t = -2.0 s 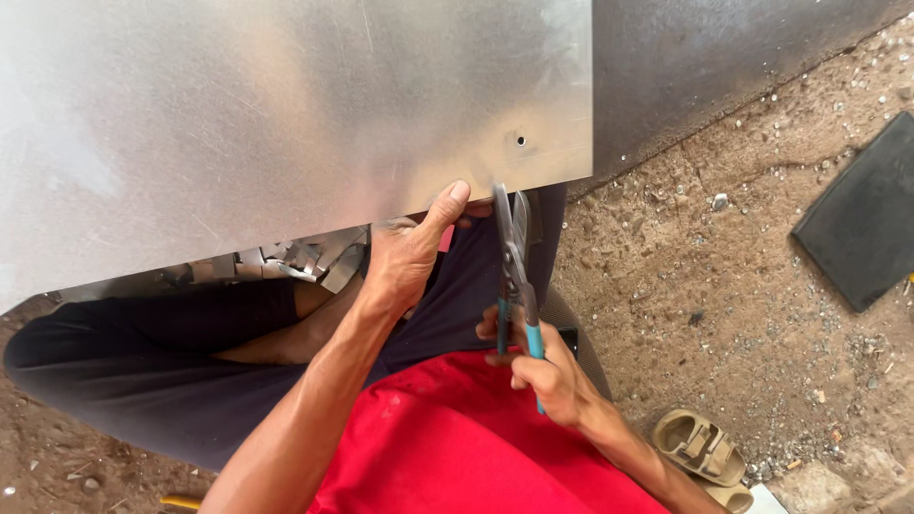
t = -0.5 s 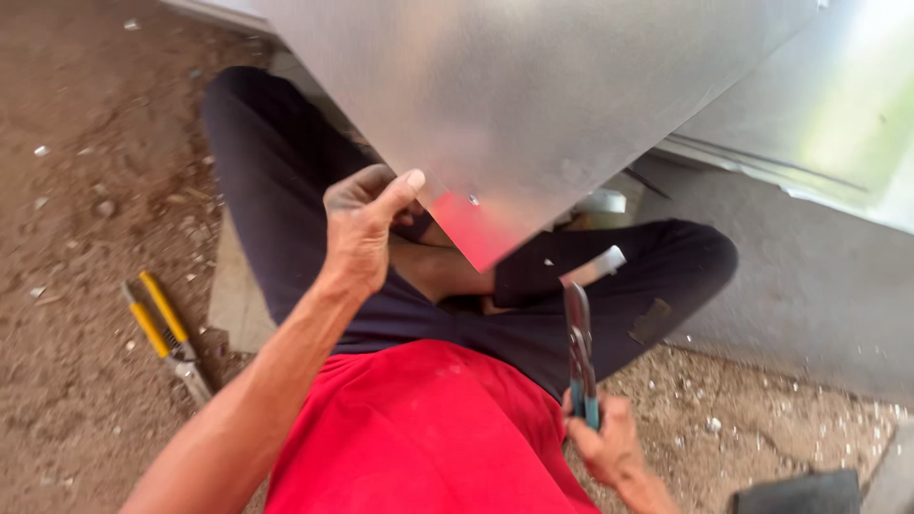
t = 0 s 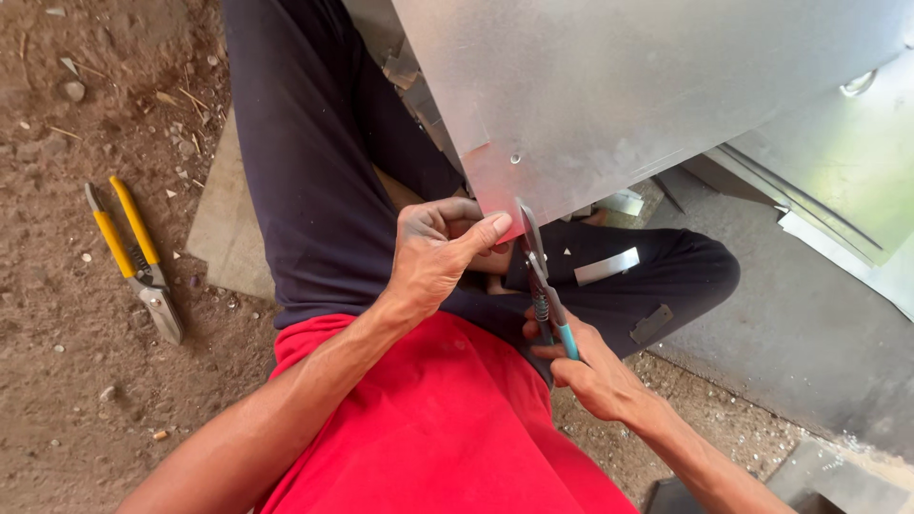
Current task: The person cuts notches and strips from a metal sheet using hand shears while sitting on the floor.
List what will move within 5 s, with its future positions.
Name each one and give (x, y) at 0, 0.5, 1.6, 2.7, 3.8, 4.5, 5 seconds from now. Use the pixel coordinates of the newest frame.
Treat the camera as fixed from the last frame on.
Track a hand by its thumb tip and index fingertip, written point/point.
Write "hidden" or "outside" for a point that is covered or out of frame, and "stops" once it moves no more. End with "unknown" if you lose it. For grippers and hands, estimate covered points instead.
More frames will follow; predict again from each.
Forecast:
large metal sheet: (600, 86) (591, 76) (650, 65) outside (633, 72) (739, 173) (733, 162)
teal-handled shears: (544, 293) (544, 285) (571, 264) (575, 238) (626, 303) (661, 358) (666, 354)
left hand: (500, 219)/(502, 225) (492, 211)/(493, 227) (520, 244)/(517, 239) (416, 141)/(422, 120) (590, 204)/(586, 188) (759, 308)/(750, 305) (751, 315)/(742, 311)
right hand: (560, 371)/(531, 307) (554, 346)/(547, 332) (594, 332)/(588, 321) (600, 312)/(565, 275) (628, 379)/(596, 347) (617, 414)/(624, 354) (623, 391)/(618, 369)

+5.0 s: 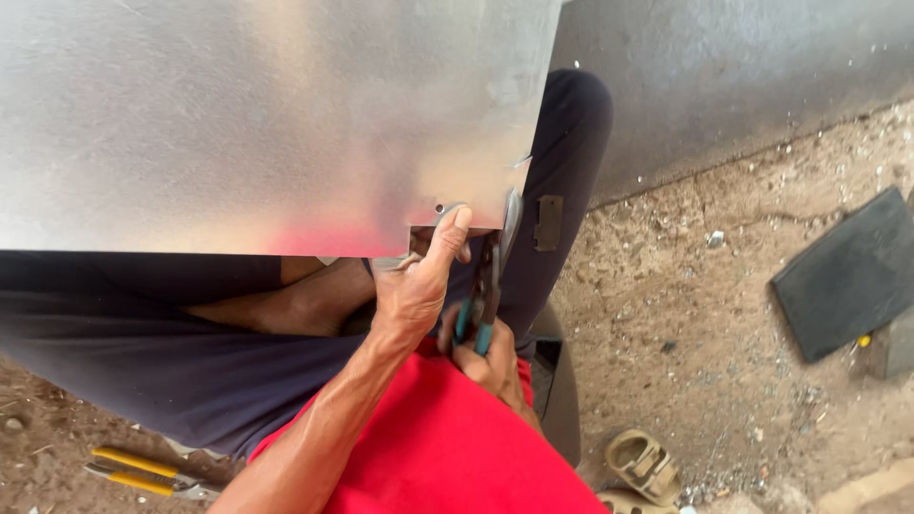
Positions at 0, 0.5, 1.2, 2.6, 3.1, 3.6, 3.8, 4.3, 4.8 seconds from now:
large metal sheet: (271, 126) (109, 179) outside outside outside outside outside outside outside
teal-handled shears: (488, 278) (456, 290) (278, 277) (231, 300) (261, 263) (215, 347) (210, 330) (230, 346) (315, 327)
left hand: (465, 215)/(464, 213) (323, 281)/(320, 274) (122, 323)/(122, 305) (73, 318)/(78, 308) (46, 331)/(61, 320) (89, 318)/(94, 308) (89, 314)/(97, 307) (84, 342)/(90, 332) (82, 325)/(86, 309)
right hand: (465, 347)/(450, 330) (488, 336)/(488, 319) (347, 326)/(332, 303) (279, 342)/(285, 328) (306, 297)/(307, 278) (257, 420)/(262, 383) (263, 390)/(268, 372) (286, 394)/(275, 367) (370, 359)/(375, 347)

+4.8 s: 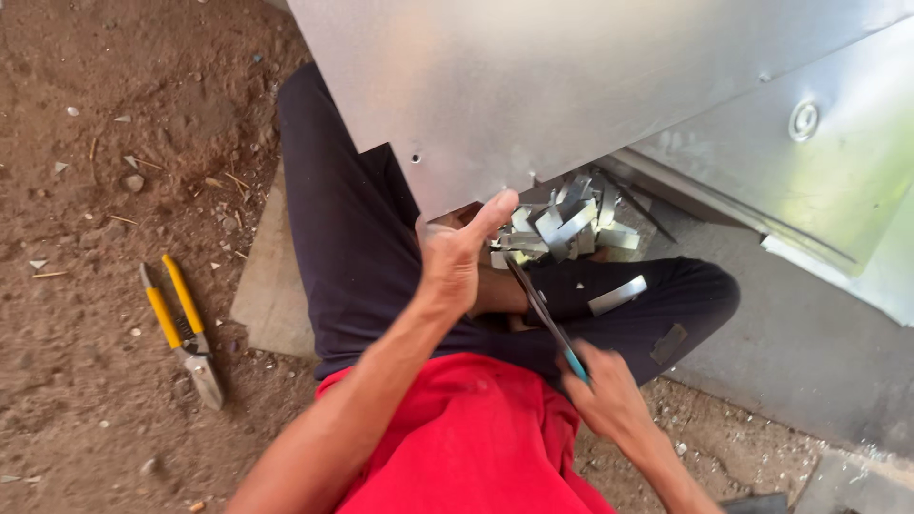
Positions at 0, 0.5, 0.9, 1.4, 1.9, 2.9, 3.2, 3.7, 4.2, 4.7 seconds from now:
large metal sheet: (550, 83) (635, 36) (787, 73) outside outside (708, 120) (711, 86) (682, 21) (618, 2) (648, 57)
teal-handled shears: (546, 317) (544, 373) (580, 404) (560, 385) (540, 365) stops
left hand: (499, 204)/(485, 189) (426, 155)/(431, 145) (769, 388)/(776, 358) outside outside (432, 137)/(434, 154) (401, 79)/(400, 103) (370, 36)/(358, 61) (385, 41)/(376, 80) (372, 88)/(372, 89)
right hand: (570, 372)/(568, 365) (572, 420)/(571, 406) (512, 340)/(507, 332) (600, 179)/(566, 193) (705, 388)/(696, 383) (688, 374)/(682, 368) (681, 372)/(676, 365) (642, 373)/(630, 373) (629, 360)/(619, 360) (694, 362)/(686, 356)

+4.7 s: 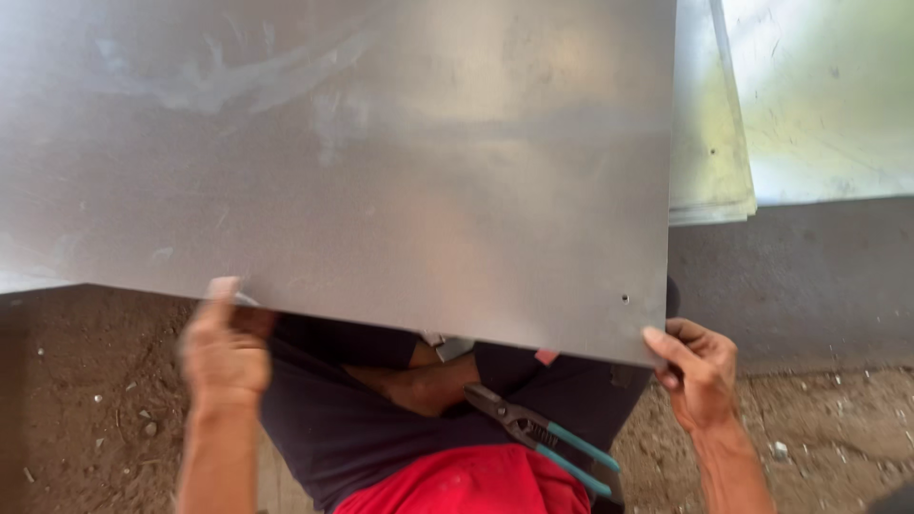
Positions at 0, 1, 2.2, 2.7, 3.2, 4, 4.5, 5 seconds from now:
large metal sheet: (350, 164) (251, 152) (419, 164) (420, 172) (448, 177) (450, 180) stops
small dark metal marking gauge: hidden hidden (629, 209) (627, 228) (664, 330) (675, 306) (682, 290) (549, 299)
left hand: (223, 288)/(228, 287) (50, 325)/outside (498, 290)/(563, 230) (507, 274)/(568, 222) (504, 264)/(581, 220) (518, 279)/(599, 224) (519, 278)/(601, 223) (526, 281)/(604, 223)
right hand: (650, 332)/(647, 328) (632, 318)/(623, 299) (632, 209)/(631, 204) (643, 229)/(625, 232) (651, 323)/(659, 311) (677, 285)/(680, 281) (671, 284)/(674, 269) (588, 285)/(595, 280)

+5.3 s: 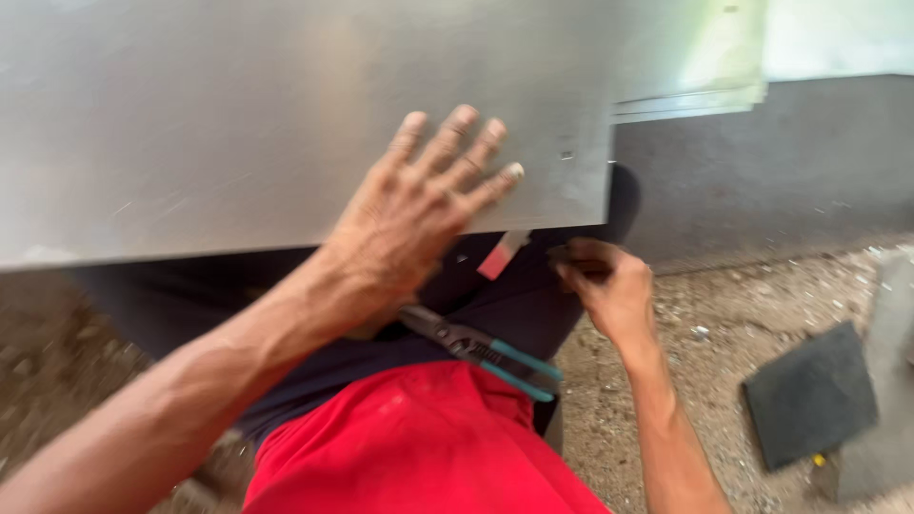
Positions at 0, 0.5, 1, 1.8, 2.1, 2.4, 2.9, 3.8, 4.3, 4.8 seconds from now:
large metal sheet: (300, 126) (293, 155) (172, 245) (202, 253) (156, 223) (223, 174) (254, 166) (229, 145) (204, 134) (184, 118)
teal-handled shears: (478, 348) (465, 353) (386, 378) (361, 350) (426, 339) (444, 335) (451, 318) (435, 296) (521, 281) (529, 325)
small dark metal marking gauge: (574, 264) (543, 270) stops
left hand: (454, 242)/(513, 182) (395, 238)/(399, 227) (267, 386)/(267, 350) (230, 378)/(253, 354) (303, 291)/(306, 269) (388, 238)/(399, 230) (412, 239)/(420, 228) (408, 259)/(417, 251) (447, 251)/(442, 232) (404, 237)/(411, 235)
right hand: (578, 254)/(588, 235) (541, 386)/(533, 343) (503, 394)/(472, 346) (479, 347)/(483, 339) (470, 417)/(447, 370) (441, 429)/(418, 366) (432, 404)/(420, 367) (416, 355)/(409, 343) (542, 340)/(544, 340) (516, 389)/(515, 380)

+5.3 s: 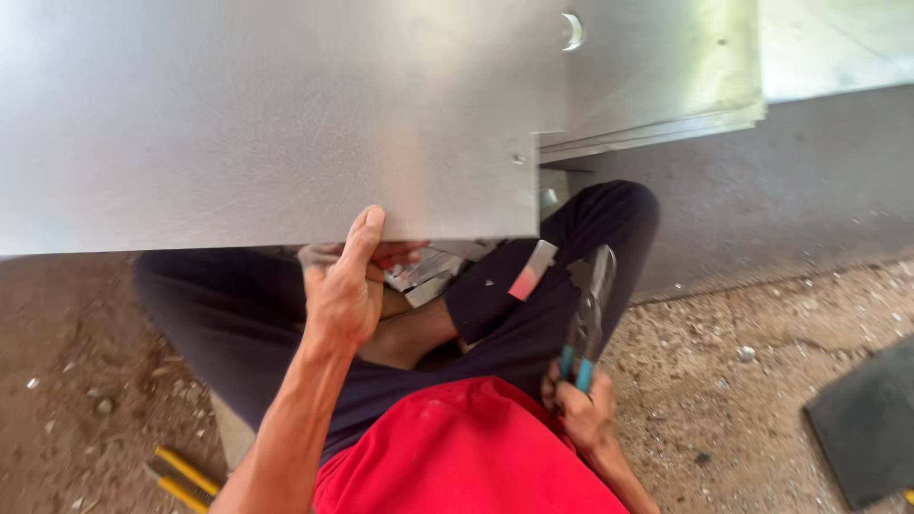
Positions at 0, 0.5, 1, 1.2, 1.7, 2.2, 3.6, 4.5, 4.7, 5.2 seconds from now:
large metal sheet: (278, 121) (227, 124) (155, 63) (93, 20) (35, 29) outside (386, 53) (446, 95) (445, 108) (325, 195)
teal-handled shears: (587, 326) (550, 358) hidden hidden hidden hidden (615, 332) (611, 242) (607, 244) (602, 320)
left hand: (374, 213)/(394, 206) (365, 276)/(384, 273) outside outside outside outside (569, 182)/(570, 181) (611, 182)/(619, 186) (620, 176)/(620, 185) (392, 272)/(392, 268)
right hand: (561, 387)/(552, 381) (559, 322)/(560, 303) (536, 240)/(535, 220) (506, 240)/(500, 220) (464, 163)/(467, 161) (458, 128)/(456, 140) (599, 374)/(599, 353) (581, 308)/(568, 290) (573, 307)/(560, 291) (637, 362)/(618, 351)

